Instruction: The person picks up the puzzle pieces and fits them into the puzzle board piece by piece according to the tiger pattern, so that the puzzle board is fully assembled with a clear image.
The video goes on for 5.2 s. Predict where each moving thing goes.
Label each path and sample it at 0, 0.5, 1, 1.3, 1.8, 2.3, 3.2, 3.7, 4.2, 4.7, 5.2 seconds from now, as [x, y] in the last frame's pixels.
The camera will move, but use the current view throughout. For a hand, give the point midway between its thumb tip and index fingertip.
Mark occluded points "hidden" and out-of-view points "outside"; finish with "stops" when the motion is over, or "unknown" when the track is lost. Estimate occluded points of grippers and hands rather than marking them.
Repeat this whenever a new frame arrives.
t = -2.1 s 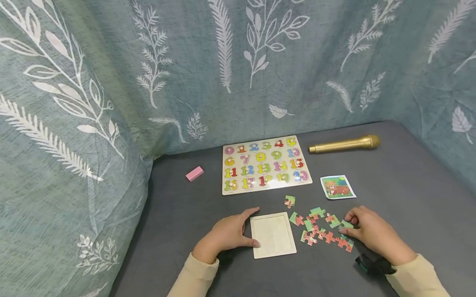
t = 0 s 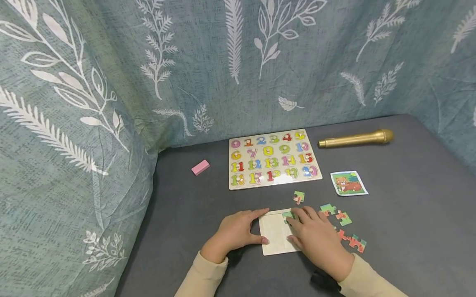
green corner puzzle piece with paw: [299, 197] [298, 199] [288, 216] [278, 232] [276, 239] [268, 241] [272, 242] stops
green edge puzzle piece with orange tab: [328, 210] [328, 210] [328, 210] [328, 210] [328, 210] [328, 210] [327, 209] [278, 218] stops
left hand: [259, 223] [258, 223] [258, 223] [257, 226] [257, 227] [256, 226] [257, 227] [257, 228] [270, 228] stops
right hand: [276, 226] [285, 198] [274, 211] [265, 228] [267, 244] [254, 255] [313, 207] [273, 215] [279, 223] stops

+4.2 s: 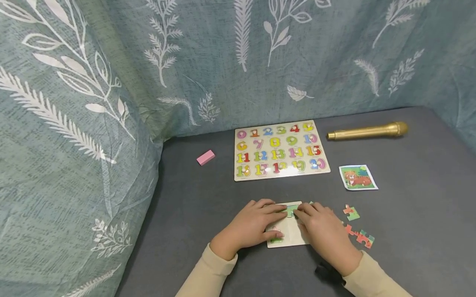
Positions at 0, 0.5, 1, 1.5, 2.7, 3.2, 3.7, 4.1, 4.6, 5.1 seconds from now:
orange and green edge puzzle piece: hidden hidden hidden [325, 214] [323, 207] [298, 202] [293, 201] [290, 209] [295, 220] [286, 231]
left hand: [275, 222] [274, 223] [275, 220] [273, 215] [268, 208] [268, 207] [267, 207] [267, 206] [267, 208] [269, 217]
right hand: [285, 217] [283, 218] [285, 216] [308, 212] [308, 207] [289, 200] [285, 197] [284, 202] [276, 217] [274, 228]

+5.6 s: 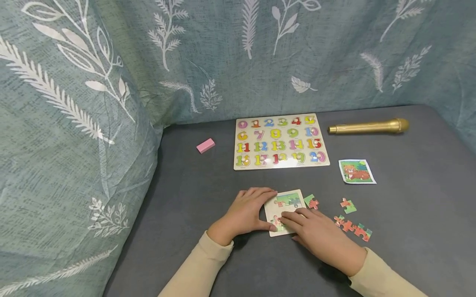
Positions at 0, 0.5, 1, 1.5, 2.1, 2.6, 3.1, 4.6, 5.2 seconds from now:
green and orange corner puzzle piece: [311, 202] [311, 202] [311, 202] [311, 202] [311, 202] [311, 202] [311, 202] [295, 214] [296, 215]
right hand: [275, 226] [277, 230] [278, 228] [279, 229] [275, 231] [274, 230] [285, 218] [280, 214] unknown

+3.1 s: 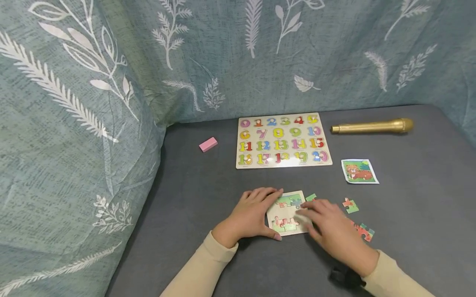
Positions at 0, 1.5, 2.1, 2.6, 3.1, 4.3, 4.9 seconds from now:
green and orange corner puzzle piece: [312, 198] [297, 213] stops
green corner puzzle piece with ear: [350, 205] [350, 205] [341, 204] [332, 202] [288, 192] [273, 196] [272, 195]

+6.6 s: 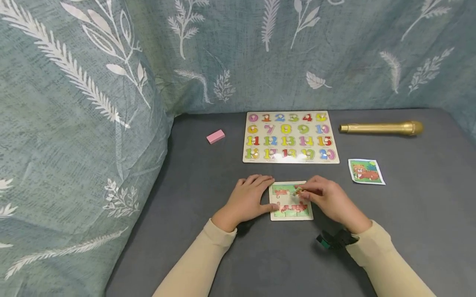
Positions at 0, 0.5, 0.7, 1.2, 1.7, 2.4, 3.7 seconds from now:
tiger face edge puzzle piece: [298, 192] [279, 200] stops
orange tiger body puzzle piece: [351, 222] [351, 222] [351, 222] [351, 222] [324, 211] [295, 200] [290, 202]
right hand: [288, 193] [266, 197] [268, 195] [270, 202] [321, 207] [281, 192] unknown

